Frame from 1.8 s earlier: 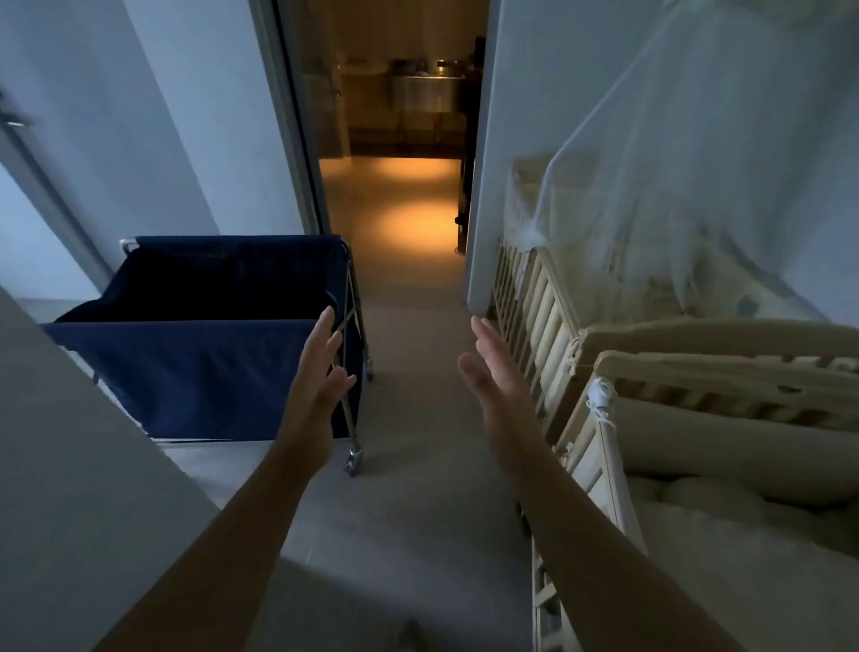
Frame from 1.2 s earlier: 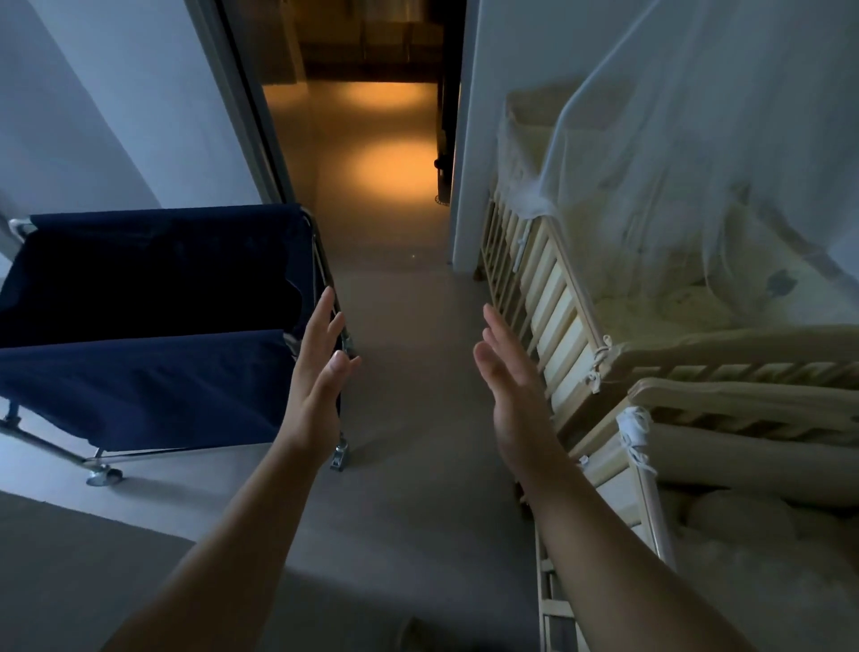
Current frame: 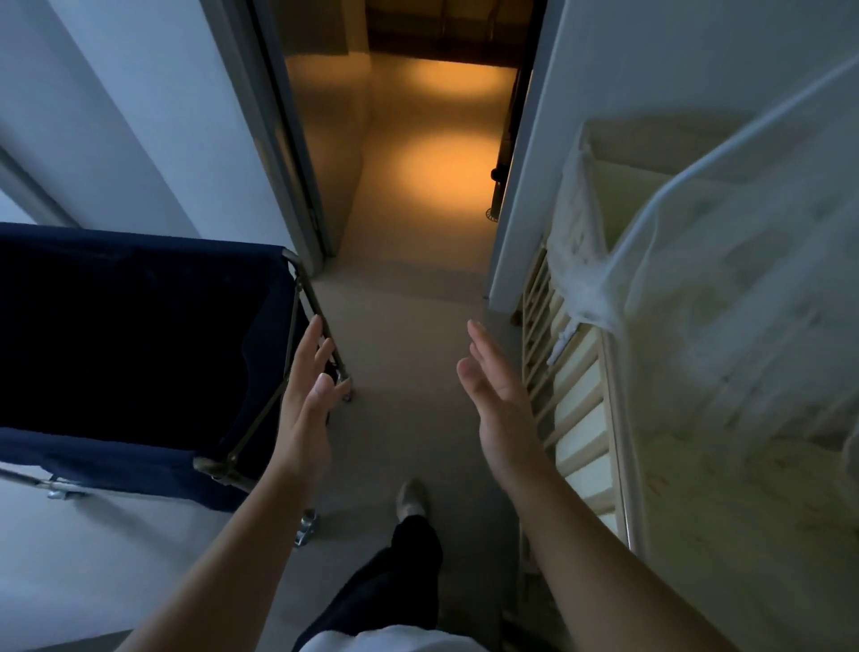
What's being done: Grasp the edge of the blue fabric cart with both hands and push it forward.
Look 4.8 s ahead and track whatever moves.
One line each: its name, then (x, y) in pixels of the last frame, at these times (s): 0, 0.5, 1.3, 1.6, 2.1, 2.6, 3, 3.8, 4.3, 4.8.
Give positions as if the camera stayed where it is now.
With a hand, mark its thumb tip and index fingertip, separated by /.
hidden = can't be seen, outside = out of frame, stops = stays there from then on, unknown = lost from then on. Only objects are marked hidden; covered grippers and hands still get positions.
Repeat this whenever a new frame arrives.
blue fabric cart: (134, 360) (134, 360) (134, 360) (134, 360) (125, 367) (110, 363) (103, 358) (54, 342) (12, 338) outside
left hand: (328, 361)/(316, 315) (285, 225)/(271, 207) (262, 252)/(198, 275) (245, 327)/(183, 367) (184, 401)/(123, 436) (154, 395)/(92, 430) (134, 386)/(72, 422) (69, 367)/(5, 396) (15, 350)/outside outside
right hand: (457, 361)/(464, 318) (377, 187)/(380, 168) (282, 227)/(261, 209) (283, 247)/(261, 225) (253, 271)/(237, 253) (237, 272)/(220, 252) (220, 267)/(204, 247) (155, 251)/(148, 236) (119, 242)/(106, 225) (82, 236)/(71, 220)

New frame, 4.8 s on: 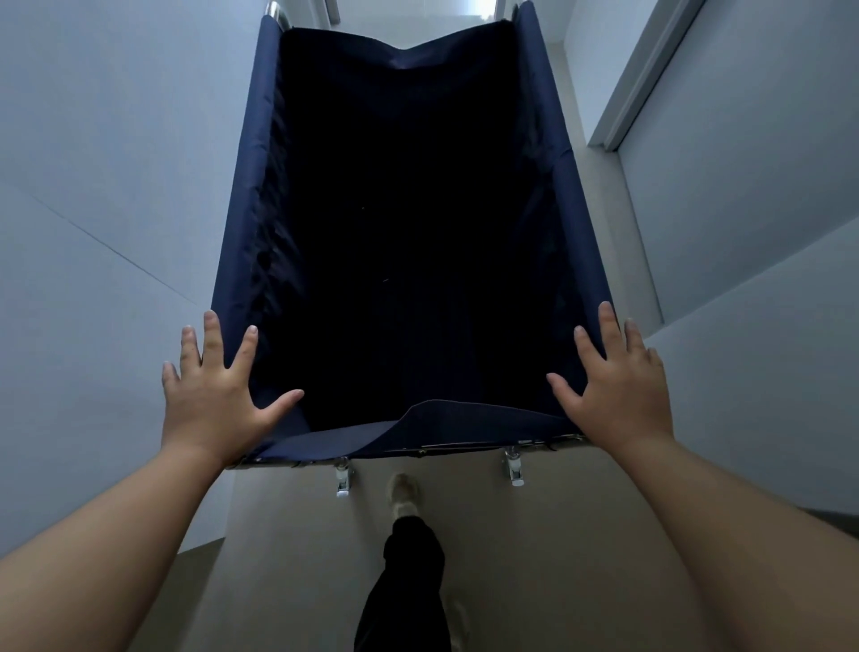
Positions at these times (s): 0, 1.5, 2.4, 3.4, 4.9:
blue fabric cart: (407, 249) outside outside outside outside
left hand: (296, 388)/(249, 335) (328, 118)/(291, 93) (329, 23)/(298, 6) outside outside
right hand: (557, 378)/(584, 333) (516, 120)/(535, 92) (491, 24)/(512, 18) outside outside

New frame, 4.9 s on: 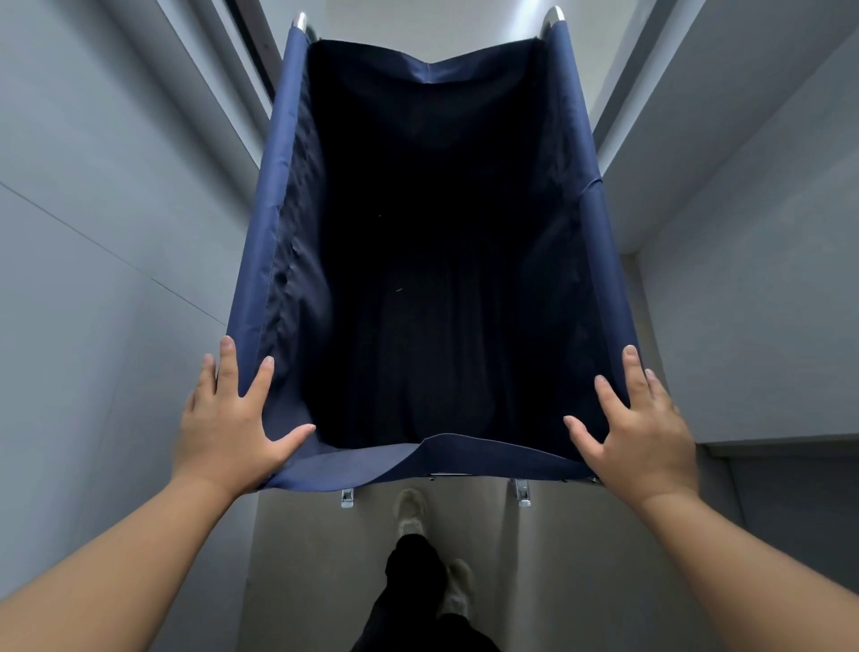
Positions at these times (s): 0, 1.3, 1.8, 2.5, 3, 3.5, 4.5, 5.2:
blue fabric cart: (432, 266) (426, 133) (429, 93) (432, 59) (427, 25) outside outside outside
left hand: (310, 426)/(265, 368) (322, 252)/(288, 218) (328, 208)/(292, 179) (333, 164)/(297, 141) (331, 126)/(299, 108) (335, 83)/(303, 68) (348, 28)/(317, 18) outside
right hand: (579, 418)/(607, 386) (545, 254)/(573, 238) (542, 208)/(566, 197) (536, 165)/(560, 157) (526, 128)/(548, 125) (519, 89)/(542, 86) (514, 23)/(535, 21) outside

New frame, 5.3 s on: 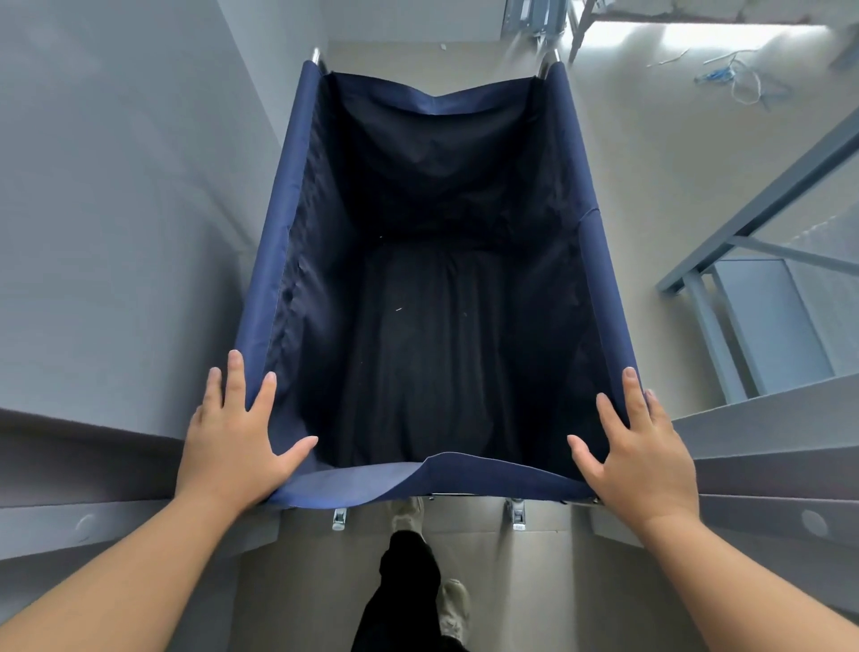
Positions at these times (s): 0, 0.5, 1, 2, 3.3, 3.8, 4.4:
blue fabric cart: (439, 289) (432, 225) (429, 173) (432, 85) (416, 7) outside outside
left hand: (313, 437)/(266, 385) (319, 358)/(278, 318) (327, 298)/(290, 260) (346, 194)/(311, 170) (337, 114)/(313, 87) (337, 82)/(314, 58) (341, 41)/(319, 19)
right hand: (579, 437)/(604, 405) (566, 374)/(589, 339) (553, 312)/(576, 280) (533, 176)/(556, 173) (504, 77)/(525, 73) (495, 60)/(513, 47) (483, 0)/(503, 6)

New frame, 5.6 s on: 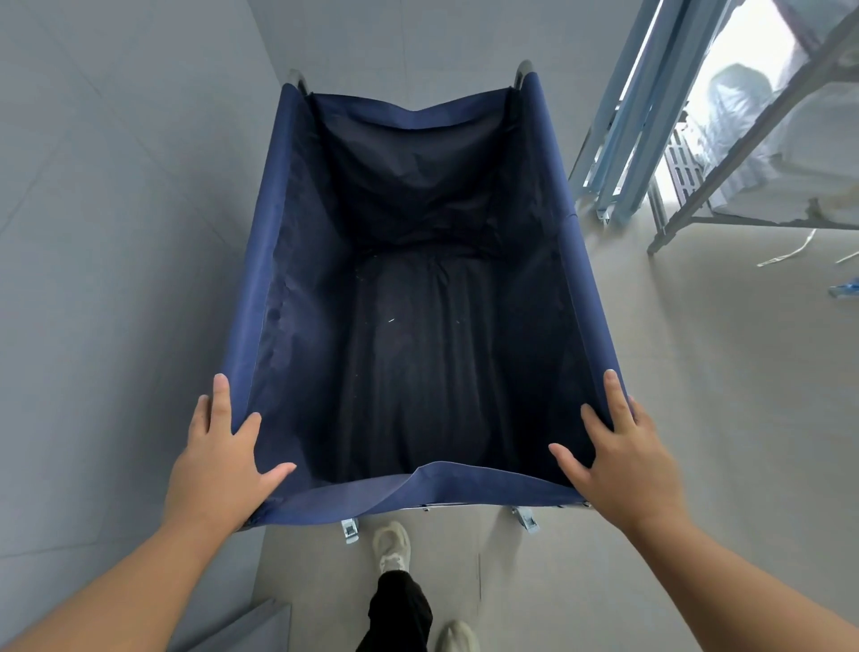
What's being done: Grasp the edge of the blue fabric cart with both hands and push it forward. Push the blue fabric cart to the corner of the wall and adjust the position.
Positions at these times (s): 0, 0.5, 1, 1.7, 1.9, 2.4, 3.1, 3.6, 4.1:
blue fabric cart: (420, 302) (393, 257) (365, 211) (359, 158) (361, 153) (355, 147) (336, 145) (321, 134) (324, 135)
left hand: (287, 480)/(253, 438) (262, 429)/(233, 386) (234, 371)/(215, 332) (234, 298)/(217, 264) (236, 297)/(220, 263) (189, 292)/(219, 254) (161, 297)/(199, 266) (172, 274)/(201, 236) (189, 241)/(169, 209)
right hand: (559, 455)/(587, 422) (517, 402)/(544, 364) (478, 341)/(505, 314) (453, 264)/(480, 254) (452, 255)/(478, 251) (447, 241)/(483, 236) (401, 256)/(457, 277) (364, 221)/(439, 251) (402, 264)/(445, 246)

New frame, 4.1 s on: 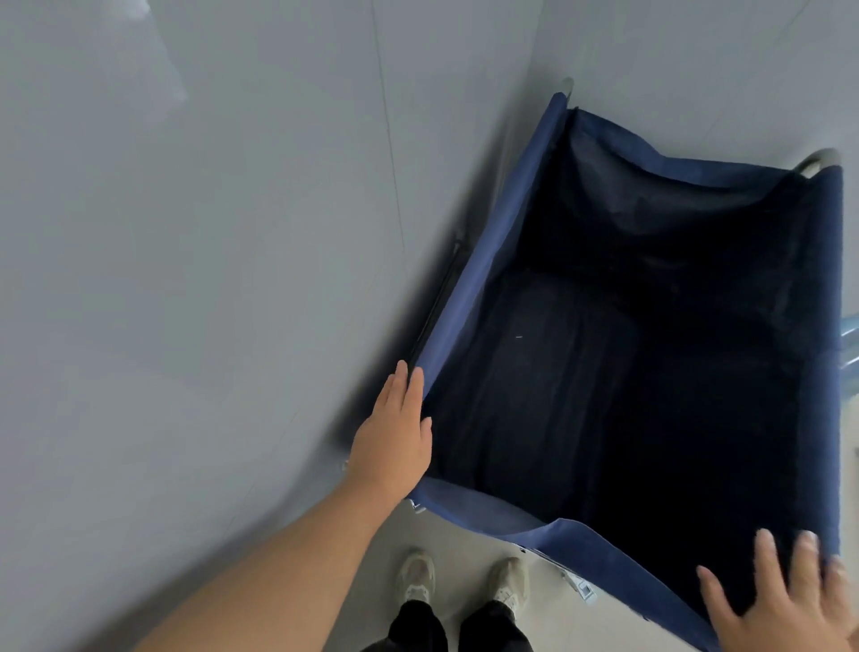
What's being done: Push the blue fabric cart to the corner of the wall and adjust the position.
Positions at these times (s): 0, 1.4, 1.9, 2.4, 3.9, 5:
blue fabric cart: (638, 350) (580, 309) (584, 322) (573, 309) (574, 301) (619, 359)
left hand: (424, 414)/(411, 364) (428, 399)/(418, 393) unknown
right hand: (696, 574)/(748, 550) (483, 238)/(498, 202) (478, 231)/(496, 194) (476, 229)/(493, 193) (475, 223)/(496, 187) (634, 433)/(677, 393)

